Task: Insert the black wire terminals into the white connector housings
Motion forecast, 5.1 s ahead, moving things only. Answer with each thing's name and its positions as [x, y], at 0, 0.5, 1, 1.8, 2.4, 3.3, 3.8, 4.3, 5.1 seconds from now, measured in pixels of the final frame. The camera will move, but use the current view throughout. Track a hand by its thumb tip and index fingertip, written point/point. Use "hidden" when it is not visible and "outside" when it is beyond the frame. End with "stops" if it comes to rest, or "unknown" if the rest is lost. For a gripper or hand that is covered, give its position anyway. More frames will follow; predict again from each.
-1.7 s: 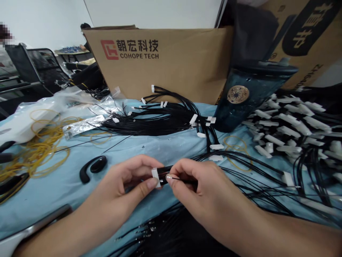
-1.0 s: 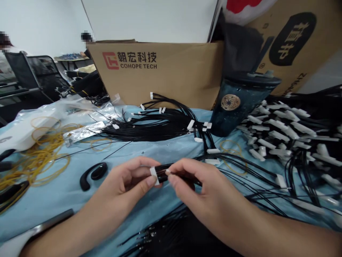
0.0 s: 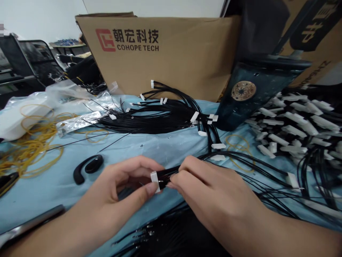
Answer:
white connector with black wire bundle: [156, 180] [158, 186] [156, 180] [155, 181] [157, 186] [156, 186] [159, 187] [157, 181] [157, 182]
black wires with metal terminals: [171, 179] [168, 186] [170, 180] [169, 183] [165, 189] [168, 187] [167, 191] hidden hidden
left hand: [161, 180]/[165, 175] [157, 187]/[167, 183] [164, 187]/[168, 181] [160, 182]/[168, 177] [162, 185]/[169, 188] [160, 193]/[165, 180] [165, 187]/[171, 180] [160, 182]/[165, 176] [160, 185]/[166, 185]
right hand: [188, 176]/[185, 202] [185, 179]/[183, 206] [174, 176]/[172, 189] [177, 181]/[173, 194] [174, 183]/[172, 201] [185, 186]/[180, 207] [185, 188]/[177, 210] [158, 218]/[172, 225] [163, 210]/[163, 219]

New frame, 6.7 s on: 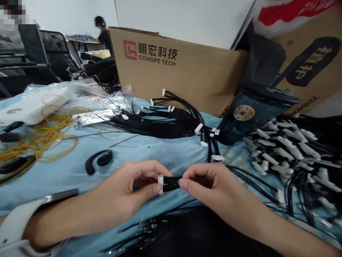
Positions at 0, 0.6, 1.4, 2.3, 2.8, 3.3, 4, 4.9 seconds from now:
white connector with black wire bundle: [161, 183] [161, 176] [111, 113] [183, 195] [172, 179] [163, 179] [162, 177] [163, 180]
black wires with metal terminals: [178, 182] [187, 186] hidden hidden hidden hidden hidden hidden
left hand: [166, 185]/[172, 185] [171, 179]/[169, 169] [116, 115]/[129, 106] [183, 204]/[182, 199] [178, 185]/[174, 185] [174, 187]/[165, 187] [172, 179]/[173, 172] [175, 183]/[174, 176]
right hand: [178, 182]/[182, 195] [193, 193]/[186, 185] [218, 151]/[228, 160] [211, 203]/[214, 217] [232, 228]/[237, 253] outside [203, 194]/[193, 198] [183, 237]/outside

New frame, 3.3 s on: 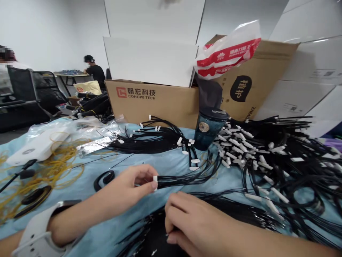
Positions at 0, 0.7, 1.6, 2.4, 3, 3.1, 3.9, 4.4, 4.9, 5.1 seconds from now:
black wires with metal terminals: hidden [176, 186] hidden [173, 182] [174, 188] [175, 188] [173, 190] [169, 192] stops
left hand: [163, 185]/[158, 187] [162, 181]/[164, 178] [165, 183]/[165, 180] [165, 183]/[164, 181] [162, 179]/[162, 179] [162, 180]/[163, 179] [165, 185]/[165, 183] [166, 186]/[165, 184] [162, 183]/[162, 182] [162, 184]/[162, 183]
right hand: [162, 237]/[169, 238] [183, 186]/[177, 190] [174, 221]/[178, 231] [176, 183]/[178, 195] [179, 189]/[182, 200] [179, 189]/[182, 200] [177, 194]/[182, 203] [174, 193]/[178, 203] [174, 195]/[178, 204] [174, 192]/[177, 203]

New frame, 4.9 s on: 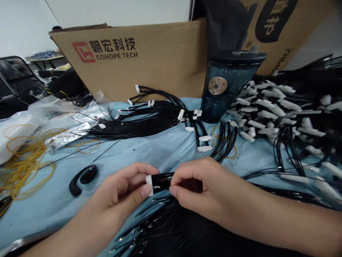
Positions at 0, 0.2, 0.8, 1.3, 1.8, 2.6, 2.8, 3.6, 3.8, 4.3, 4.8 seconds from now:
white connector with black wire bundle: [150, 184] [150, 185] [151, 185] [151, 185] [151, 186] [152, 187] [155, 192] [153, 191] [154, 192] [153, 188] [153, 186]
left hand: [156, 179]/[158, 174] [156, 180]/[159, 174] [158, 183]/[158, 177] [157, 185]/[160, 175] [155, 186]/[161, 177] [156, 188]/[163, 182] [161, 192]/[168, 184] [161, 193]/[164, 186] [161, 193]/[164, 186] [163, 186]/[154, 177] [157, 185]/[163, 179]
right hand: [176, 192]/[183, 206] [175, 188]/[182, 205] [171, 189]/[182, 200] [169, 190]/[180, 201] [169, 190]/[179, 203] [168, 188]/[176, 201] [166, 189]/[177, 202] [168, 192]/[171, 204] [167, 192]/[171, 204] [172, 187]/[183, 201] [167, 220]/[177, 218]

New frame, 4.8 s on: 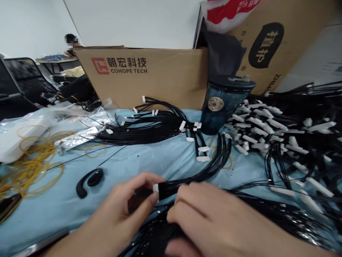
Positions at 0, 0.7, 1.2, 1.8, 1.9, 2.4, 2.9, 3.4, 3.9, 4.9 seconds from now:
white connector with black wire bundle: [157, 191] [156, 195] [149, 187] [150, 188] [150, 188] [151, 188] [152, 190] [152, 191] [153, 192] [155, 196]
black wires with metal terminals: hidden hidden [174, 193] [175, 191] [175, 191] [174, 194] [175, 193] [172, 193] [171, 194] [163, 199]
left hand: [160, 190]/[166, 185] [166, 200]/[164, 195] [166, 185]/[159, 180] [164, 187]/[157, 179] [166, 187]/[160, 181] [165, 186]/[160, 183] [167, 188]/[163, 189] [168, 189]/[163, 192] [165, 190]/[163, 193] [166, 195]/[171, 194]
right hand: [169, 222]/[178, 222] [176, 216]/[177, 231] [177, 203]/[182, 222] [188, 188]/[189, 208] [188, 187]/[189, 207] [182, 192]/[188, 213] [180, 193]/[188, 210] [176, 194]/[185, 209] [178, 195]/[185, 209] [169, 192]/[167, 205]

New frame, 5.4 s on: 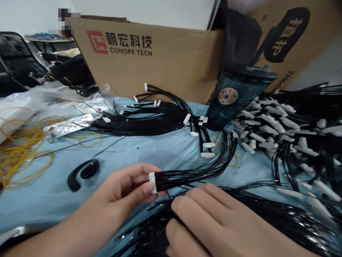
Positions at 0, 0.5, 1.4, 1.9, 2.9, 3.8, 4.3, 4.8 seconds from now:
white connector with black wire bundle: [153, 182] [154, 182] [155, 182] [154, 182] [155, 188] [156, 190] [156, 187] [155, 184]
black wires with metal terminals: hidden hidden [193, 188] [191, 189] [172, 196] [168, 195] hidden hidden
left hand: [173, 183]/[166, 178] [175, 187]/[165, 177] [171, 179]/[162, 171] [165, 179]/[162, 170] [174, 194]/[173, 186] [168, 187]/[171, 187] [165, 184]/[164, 181] [164, 183]/[166, 182]

